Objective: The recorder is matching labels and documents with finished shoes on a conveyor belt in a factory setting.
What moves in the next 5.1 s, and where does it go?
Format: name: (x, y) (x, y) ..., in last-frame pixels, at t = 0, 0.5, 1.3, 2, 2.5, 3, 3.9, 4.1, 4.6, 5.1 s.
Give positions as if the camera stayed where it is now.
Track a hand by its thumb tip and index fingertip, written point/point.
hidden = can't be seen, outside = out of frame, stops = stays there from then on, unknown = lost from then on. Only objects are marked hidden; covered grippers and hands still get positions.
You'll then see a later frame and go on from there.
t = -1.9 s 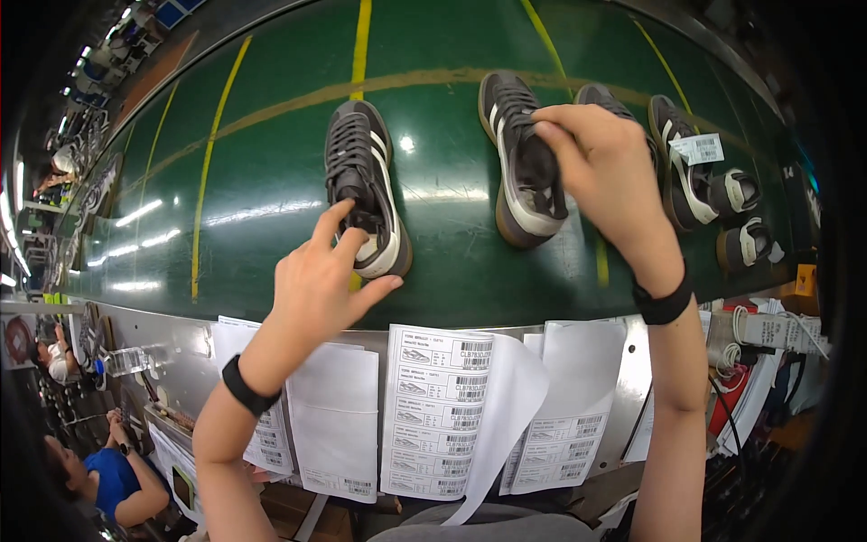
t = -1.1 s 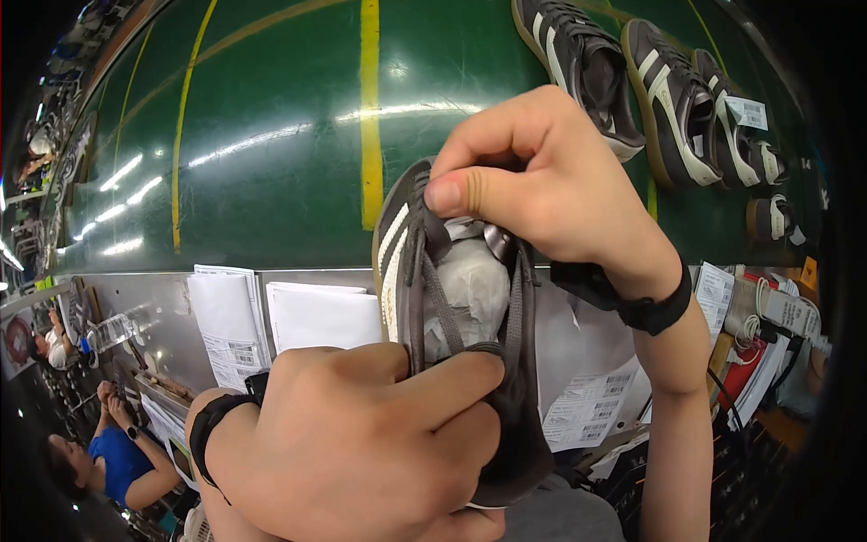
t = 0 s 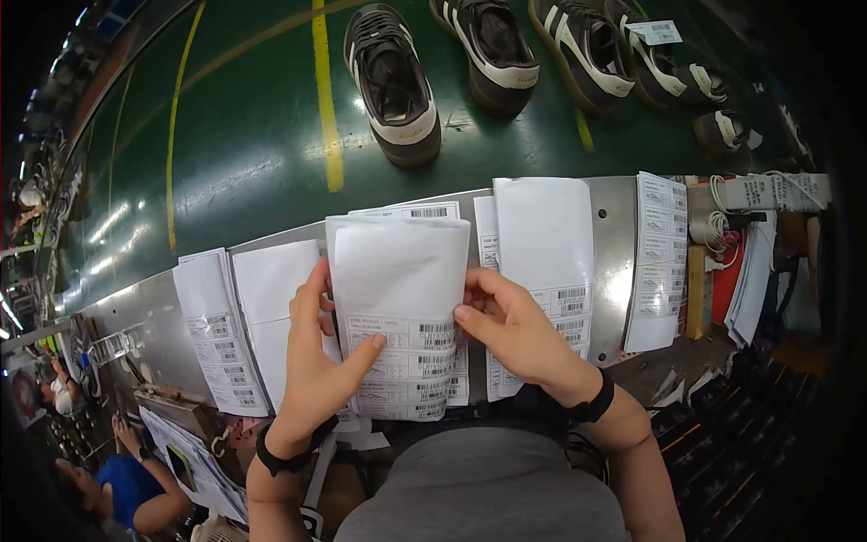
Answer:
stack of barcode label sheets: (397, 318) (425, 345) (398, 304) (477, 305) stops
white barcode label: hidden (445, 356) (527, 13) (558, 27) stops
left hand: (374, 345)/(318, 265) (434, 420)/(314, 280) (385, 348)/(334, 277) (519, 380)/(547, 320) (485, 387)/(517, 333) (433, 371)/(460, 299) (417, 387)/(434, 306) (416, 395)/(432, 309) (419, 395)/(425, 311) (430, 393)/(425, 310)
right hand: (452, 317)/(444, 291) (518, 320)/(521, 310) (539, 4)/(561, 0) unknown

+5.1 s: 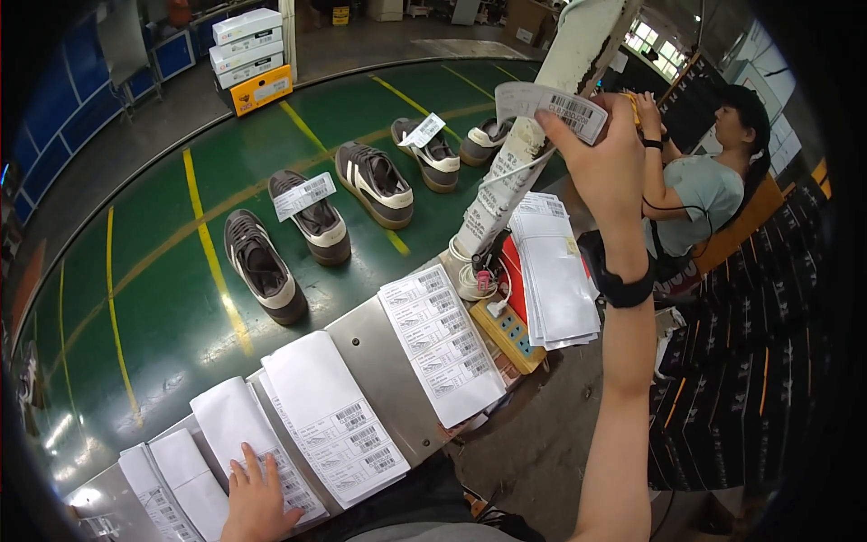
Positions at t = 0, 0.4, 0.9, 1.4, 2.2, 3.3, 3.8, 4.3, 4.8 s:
stack of barcode label sheets: (335, 417) (335, 417) (335, 417) (328, 409) (295, 429) (291, 437) (293, 435) (301, 425) (274, 443)
curled barcode label strip: (551, 110) (571, 121) stops
left hand: (300, 518)/(263, 462) (313, 496)/(280, 455) (286, 485)/(233, 451) (309, 486)/(264, 447) (280, 476)/(228, 430) (279, 487)/(276, 461) (281, 486)/(282, 465) (277, 487)/(257, 454) (286, 486)/(244, 449)
right hand: (542, 118)/(583, 102) (384, 435)/(386, 400) (367, 482)/(345, 431) (372, 451)/(375, 407) (332, 519)/(307, 469) (383, 399)/(386, 384) (371, 401)/(372, 388) (366, 446)/(360, 403) (324, 495)/(293, 471)

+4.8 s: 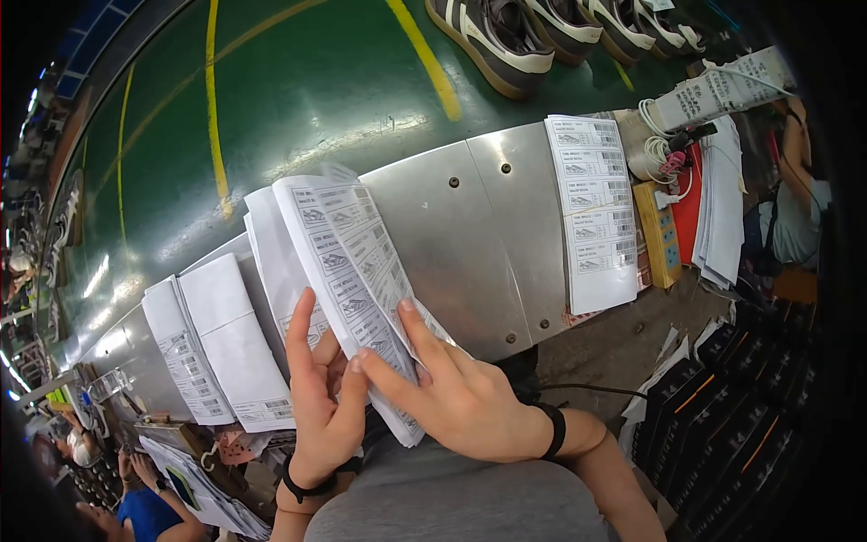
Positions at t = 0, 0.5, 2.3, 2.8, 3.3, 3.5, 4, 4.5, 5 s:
stack of barcode label sheets: (359, 291) (379, 298) (464, 282) (452, 257) stops
left hand: (360, 360)/(308, 293) (382, 356)/(344, 288) (429, 329)/(389, 270) (419, 326)/(404, 275) (378, 317)/(363, 282) (379, 319)/(370, 286) (387, 314)/(379, 270) (383, 326)/(344, 272) (213, 216)/(214, 192)
right hand: (410, 380)/(383, 342) (402, 398)/(417, 304) unknown

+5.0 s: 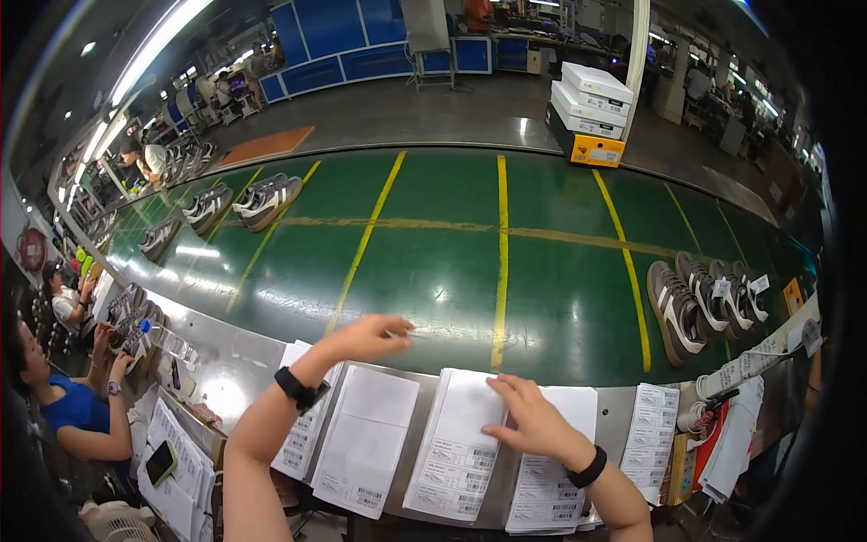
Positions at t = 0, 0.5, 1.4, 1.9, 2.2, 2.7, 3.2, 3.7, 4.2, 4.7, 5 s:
dark gray sneaker with white stripes: (276, 205) (276, 205) (276, 203) (487, 288) (505, 293) (508, 348) (506, 400) (589, 284) stops
dark gray sneaker with white stripes: (256, 196) (256, 196) (252, 199) (453, 266) (469, 277) (478, 286) (478, 286) (477, 281) (487, 312) (476, 316) (476, 316)
stack of barcode label sheets: (457, 444) (457, 444) (457, 444) (457, 444) (457, 444) (457, 444) (457, 444) (457, 444) (457, 444) (457, 444) (443, 432)
left hand: (408, 347)/(409, 328) (265, 263)/(256, 242) (263, 232)/(249, 224) (488, 343)/(466, 324) (509, 351)/(501, 332) (529, 396)/(519, 379) (525, 435)/(516, 407) (478, 348)/(470, 329) (485, 434)/(475, 407) (347, 452)/(343, 423) (378, 466)/(354, 412)
right hand: (486, 431)/(493, 384) (469, 468)/(480, 416) (476, 455)/(477, 416) (478, 446)/(491, 409) (549, 343)/(548, 329) (519, 337)/(521, 319) (515, 328)/(515, 333) (492, 295)/(490, 278) (487, 327)/(488, 330) (577, 378)/(591, 393) (488, 483)/(486, 450)

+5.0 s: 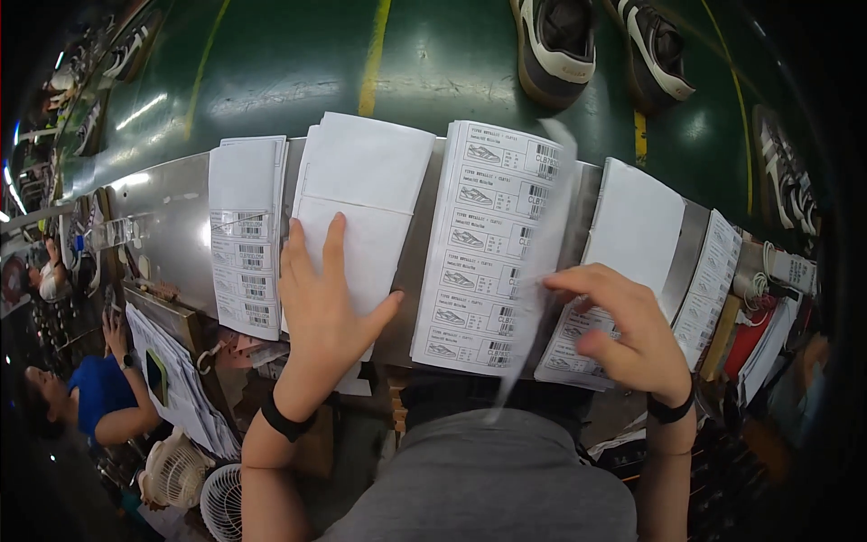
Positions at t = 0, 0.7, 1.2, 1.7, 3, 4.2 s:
banded stack of white label sheets: (349, 230) (306, 232) (302, 218) (302, 218) (332, 264) (326, 279)
thin bundle of barcode label sheets: hidden (365, 236) (448, 283) (447, 282) (356, 229) (368, 246)
white barcode label: hidden hidden (264, 514) (518, 421) hidden hidden
left hand: (383, 293)/(333, 220) (334, 285)/(292, 223) (398, 374)/(386, 307) (408, 372)/(379, 347) (389, 254)/(349, 206) (402, 243)/(343, 173)
right hand: (566, 351)/(558, 281) (367, 230)/(371, 214) (623, 265)/(565, 206) (613, 259)/(608, 246) (719, 137)/(723, 129) (508, 351)/(500, 304)

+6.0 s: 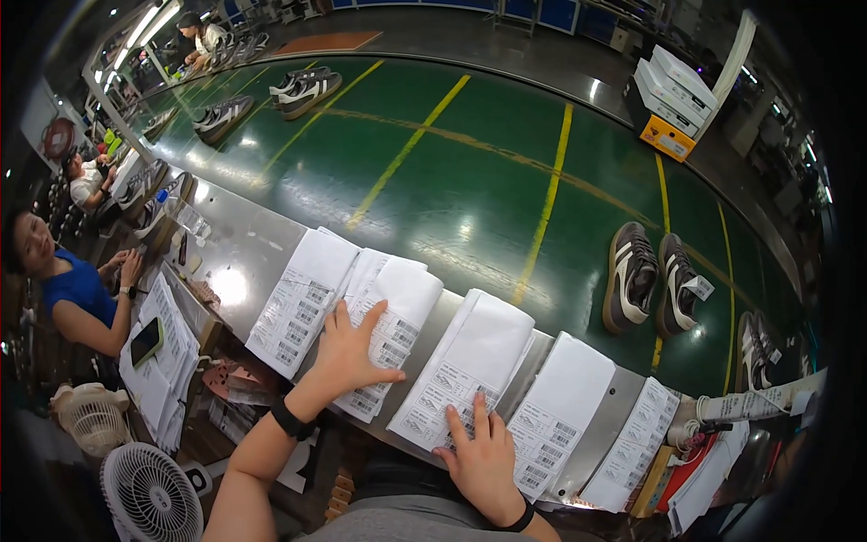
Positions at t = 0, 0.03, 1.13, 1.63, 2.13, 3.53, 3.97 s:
narrow banded stack of barcode label sheets: (302, 301) (302, 301) (302, 301) (302, 301) (311, 295) (318, 281) (318, 275)
left hand: (399, 378)/(381, 304) (398, 378)/(381, 303) (405, 357)/(387, 276) (414, 350)/(391, 280) (310, 294)/(283, 256) (299, 312)/(279, 284) (296, 310)/(281, 285)
right hand: (439, 453)/(451, 412) (439, 453)/(451, 412) (440, 452)/(452, 412) (440, 452)/(452, 412) (443, 455)/(453, 414) (310, 290)/(316, 284) (310, 295)/(317, 288)

